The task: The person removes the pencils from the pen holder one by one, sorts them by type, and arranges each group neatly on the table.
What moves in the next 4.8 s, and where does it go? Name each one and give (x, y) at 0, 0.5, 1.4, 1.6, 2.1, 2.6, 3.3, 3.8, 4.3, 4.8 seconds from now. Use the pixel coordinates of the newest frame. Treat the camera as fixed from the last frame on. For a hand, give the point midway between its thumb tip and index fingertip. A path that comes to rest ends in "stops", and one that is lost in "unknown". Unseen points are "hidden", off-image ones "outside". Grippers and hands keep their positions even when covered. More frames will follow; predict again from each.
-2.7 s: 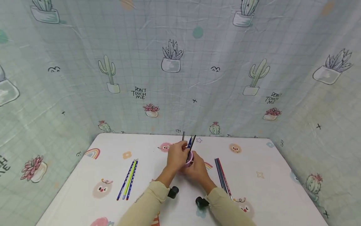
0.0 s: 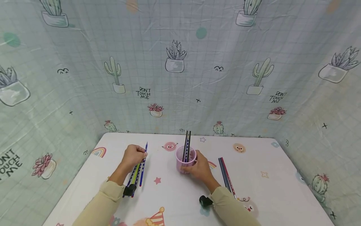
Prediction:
blue patterned pencil: (144, 164) (142, 171) (138, 177) stops
left hand: (145, 154) (143, 161) (139, 170) (138, 170) (138, 169) (158, 161) (184, 154) stops
right hand: (184, 161) (184, 161) (184, 161) (184, 161) (184, 161) (184, 161) (185, 160) (192, 157) (189, 141) (190, 136)

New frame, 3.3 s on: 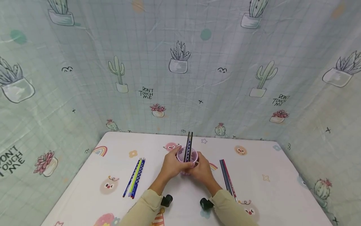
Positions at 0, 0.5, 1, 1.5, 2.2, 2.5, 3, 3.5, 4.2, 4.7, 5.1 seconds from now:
dark green pencil: (191, 148) (191, 148) (191, 148) (193, 145) (203, 132) (206, 133) (218, 138) (228, 152) (234, 169) (235, 179) (234, 181)
right hand: (186, 161) (193, 158) (191, 142) (192, 137) (203, 123) (207, 123) (217, 127) (224, 141) (228, 159) (230, 168) (228, 170)

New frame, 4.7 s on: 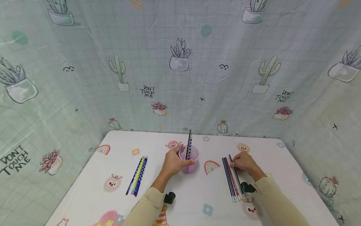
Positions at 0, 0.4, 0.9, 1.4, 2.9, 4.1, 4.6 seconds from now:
left hand: (188, 153) (188, 153) (187, 152) (188, 152) (189, 145) stops
right hand: (232, 165) (230, 167) (230, 167) (230, 163) (188, 158) stops

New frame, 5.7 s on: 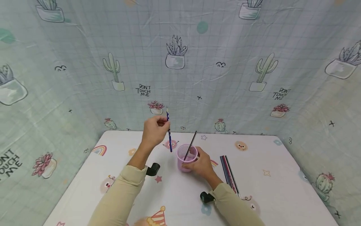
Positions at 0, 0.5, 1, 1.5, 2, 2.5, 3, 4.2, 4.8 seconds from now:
blue patterned pencil: (169, 130) (155, 144) (146, 156) (142, 164) (142, 172) (141, 176) stops
left hand: (167, 122) (154, 135) (146, 147) (144, 156) (142, 163) (142, 168) (141, 169) (177, 153) (184, 153)
right hand: (185, 158) (185, 158) (185, 158) (185, 158) (185, 158) (185, 158) (185, 158) (185, 157) (191, 153)

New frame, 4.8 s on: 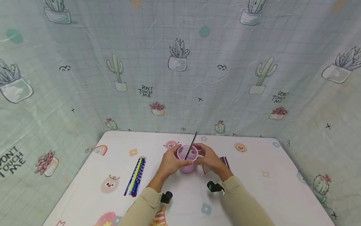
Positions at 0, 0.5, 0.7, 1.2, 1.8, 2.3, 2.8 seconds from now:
black and white striped pencil: (191, 146) (190, 146) (191, 146) (199, 138) (217, 137) (232, 156) (237, 172)
right hand: (192, 154) (191, 139) (192, 138) (203, 127) (221, 123) (229, 141) (231, 158)

